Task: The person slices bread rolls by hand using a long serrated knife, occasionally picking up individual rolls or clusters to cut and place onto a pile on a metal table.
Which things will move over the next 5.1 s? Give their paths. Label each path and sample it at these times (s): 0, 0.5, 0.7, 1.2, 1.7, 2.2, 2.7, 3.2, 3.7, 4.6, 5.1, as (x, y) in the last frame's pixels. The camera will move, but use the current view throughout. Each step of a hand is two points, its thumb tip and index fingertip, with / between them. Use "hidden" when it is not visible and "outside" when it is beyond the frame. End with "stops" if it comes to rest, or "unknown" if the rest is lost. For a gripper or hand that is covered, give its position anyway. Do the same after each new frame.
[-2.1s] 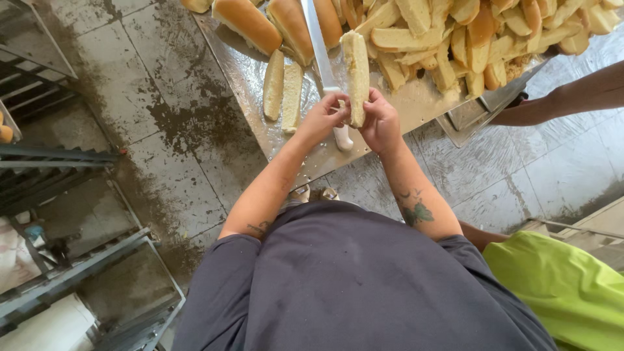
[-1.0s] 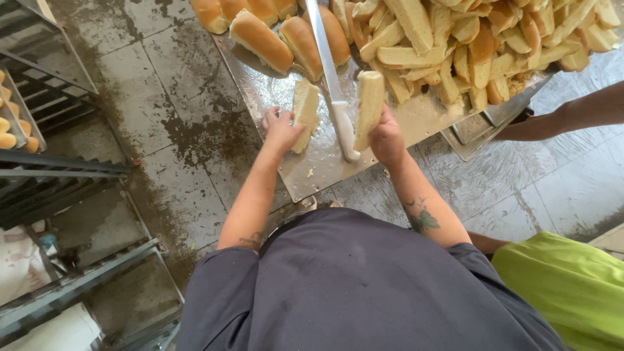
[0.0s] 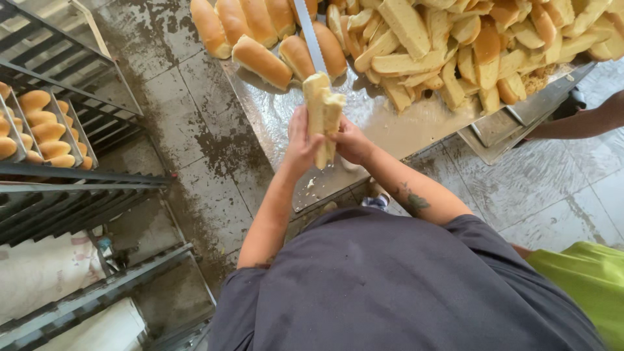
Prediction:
long serrated knife with white handle: (318, 60) (318, 60) (318, 60) (318, 60) (318, 60) (318, 60) (322, 85) (368, 78) (357, 83) (323, 135) (319, 147)
long bread slice: (331, 122) (423, 92) (515, 76) outside hidden hidden hidden hidden hidden hidden hidden
long bread slice: (320, 117) (413, 94) (502, 80) outside hidden hidden hidden hidden hidden hidden hidden
long bread slice: (312, 107) (401, 78) (496, 58) outside hidden hidden hidden hidden hidden hidden hidden
golden bread roll: (261, 62) (261, 62) (261, 62) (261, 62) (261, 62) (257, 89) (271, 108) (311, 143) (298, 122) (279, 130) (284, 127)
left hand: (325, 134)/(303, 101) (390, 114)/(372, 77) (368, 112)/(354, 85) (320, 142)/(302, 132) (306, 146)/(302, 135) (294, 109)/(277, 94) (286, 136)/(275, 124) (311, 151)/(314, 129) (295, 129)/(302, 110) (292, 126)/(273, 113) (285, 118)/(270, 107)
right hand: (328, 135)/(316, 111) (418, 103)/(387, 87) (508, 93)/(473, 70) outside outside (369, 178)/(347, 164) (357, 161)/(347, 147) (397, 165)/(394, 143) (398, 177)/(397, 134) (366, 190)/(358, 161) (367, 212)/(359, 178)

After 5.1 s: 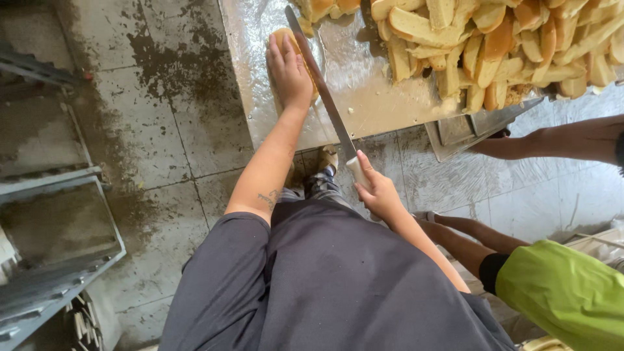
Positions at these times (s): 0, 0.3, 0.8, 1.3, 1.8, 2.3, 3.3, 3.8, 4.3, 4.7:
long serrated knife with white handle: (330, 102) (326, 101) (318, 97) (321, 113) (325, 123) (324, 104) (327, 99) (354, 98) (367, 80) (316, 96)
golden bread roll: (293, 66) (294, 66) (297, 67) (298, 70) (302, 69) (302, 70) (294, 62) (274, 76) (296, 53) (293, 60)
left hand: (297, 56)/(285, 36) (301, 55)/(287, 34) (308, 57)/(290, 35) (312, 64)/(293, 36) (314, 65)/(303, 36) (318, 70)/(302, 42) (299, 65)/(291, 40) (293, 99)/(311, 71) (303, 42)/(285, 13) (284, 41)/(275, 18)
right hand: (356, 186)/(360, 149) (353, 185)/(358, 148) (337, 175)/(340, 141) (345, 180)/(347, 155) (347, 180)/(348, 158) (356, 183)/(357, 162) (361, 182)/(363, 161) (387, 189)/(389, 166) (364, 174)/(368, 155) (345, 186)/(350, 151)

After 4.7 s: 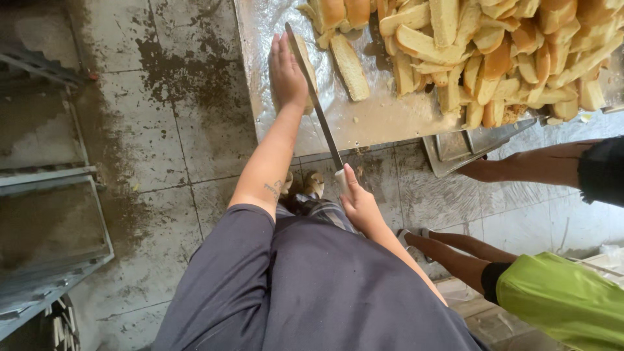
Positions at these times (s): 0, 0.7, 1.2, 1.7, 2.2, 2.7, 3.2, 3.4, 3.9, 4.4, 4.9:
long serrated knife with white handle: (318, 109) (319, 115) (330, 113) (332, 113) (337, 98) (320, 71) stops
golden bread roll: (297, 73) (303, 71) (311, 70) (304, 73) (269, 59) (292, 92) (332, 83) (340, 86) (546, 120) outside hidden
long bread slice: hidden hidden (337, 70) (337, 70) (337, 70) (337, 70) (355, 79) (366, 82) hidden hidden hidden
left hand: (291, 55)/(284, 33) (302, 60)/(292, 37) (311, 61)/(300, 46) (301, 64)/(291, 41) (263, 46)/(262, 36) (290, 70)/(294, 62) (326, 60)/(335, 60) (326, 66)/(340, 62) (488, 98)/(485, 77) (316, 110)/(309, 99) (315, 121)/(288, 113)
right hand: (342, 197)/(349, 163) (340, 186)/(342, 155) (355, 195)/(358, 165) (360, 207)/(363, 176) (357, 183)/(367, 152) (358, 103)/(376, 80) (335, 85)/(342, 78) (354, 80)/(360, 69) (541, 141)/(531, 116) outside outside

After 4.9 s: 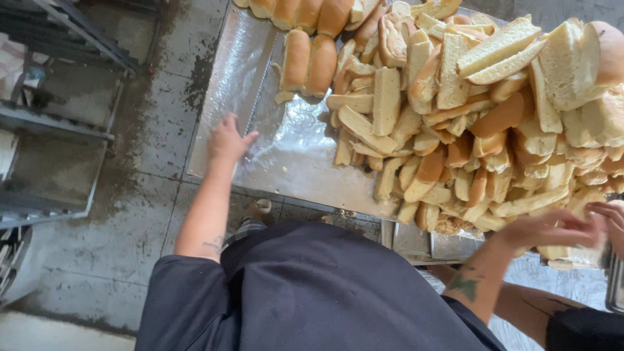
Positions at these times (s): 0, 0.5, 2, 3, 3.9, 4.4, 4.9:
long serrated knife with white handle: (252, 102) (219, 65) (261, 97) (290, 99) (277, 127) (243, 167) (263, 114)
golden bread roll: (295, 60) (295, 60) (251, 63) (264, 79) (219, 89) (193, 60) (254, 91)
left hand: (250, 135)/(229, 120) (227, 103)/(220, 86) (267, 76)/(257, 49) (265, 85)/(280, 70) (224, 95)/(218, 77) (197, 68)/(190, 46) (261, 92)/(252, 71)
right hand: (578, 212)/(590, 210) (219, 157)/(224, 134) (251, 175)/(263, 147) (274, 181)/(294, 156) (287, 205)/(300, 178) (291, 229)/(291, 200) (275, 197)/(287, 168)

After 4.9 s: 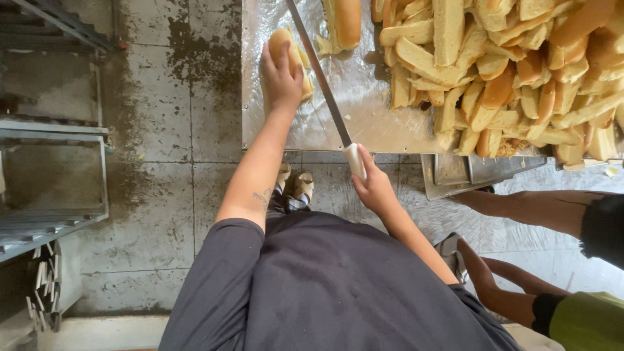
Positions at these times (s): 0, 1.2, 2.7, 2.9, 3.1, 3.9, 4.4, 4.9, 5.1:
long serrated knife with white handle: (327, 93) (345, 70) (336, 58) (371, 81) (370, 95) (363, 96) (327, 45) (339, 32) (356, 24)
golden bread roll: (290, 64) (317, 117) (273, 93) (282, 80) (282, 83) (282, 83) (282, 83) (276, 78) (281, 49)
left hand: (298, 64)/(287, 41) (321, 107)/(311, 74) (277, 71)/(257, 59) (289, 62)/(268, 41) (315, 43)/(319, 27) (288, 57)/(291, 52) (233, 109)/(215, 83) (304, 110)/(299, 81) (306, 80)/(298, 58)
right hand: (354, 178)/(362, 146) (351, 104)/(353, 101) (382, 135)/(389, 123) (385, 158)/(390, 145) (374, 179)/(391, 157) (371, 180)/(385, 157) (355, 144)/(364, 121) (346, 134)/(357, 113) (348, 141)/(357, 119)

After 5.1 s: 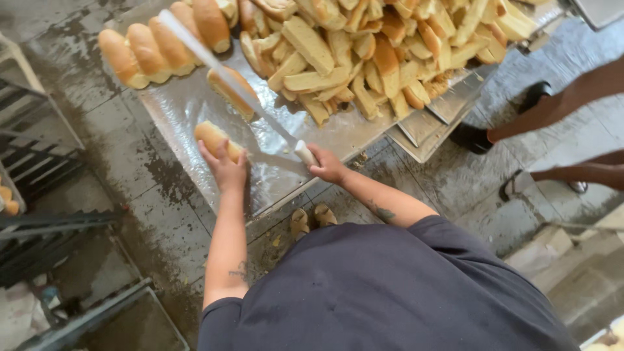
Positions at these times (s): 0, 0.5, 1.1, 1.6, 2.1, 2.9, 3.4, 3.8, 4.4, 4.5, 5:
long serrated knife with white handle: (244, 95) (260, 163) (268, 131) (261, 134) (268, 130) (259, 149) (264, 150) (263, 150) (262, 152) (264, 151) (256, 156)
golden bread roll: (220, 143) (226, 142) (235, 128) (230, 131) (245, 143) (240, 143) stops
left hand: (245, 152)/(229, 143) (217, 126)/(212, 119) (227, 105)/(218, 110) (224, 106)/(210, 105) (224, 130)/(216, 121) (231, 124)/(212, 124) (228, 121)/(214, 118) (228, 120)/(213, 118) (229, 121)/(214, 117) (231, 122)/(214, 119) (236, 130)/(213, 123)
right hand: (306, 169)/(300, 148) (295, 187)/(287, 160) (306, 178)/(299, 148) (313, 186)/(299, 152) (317, 199)/(309, 163) (311, 204)/(300, 170) (314, 209)/(305, 174) (312, 210)/(304, 175) (313, 209)/(303, 175) (315, 208)/(303, 175) (290, 188)/(276, 159)

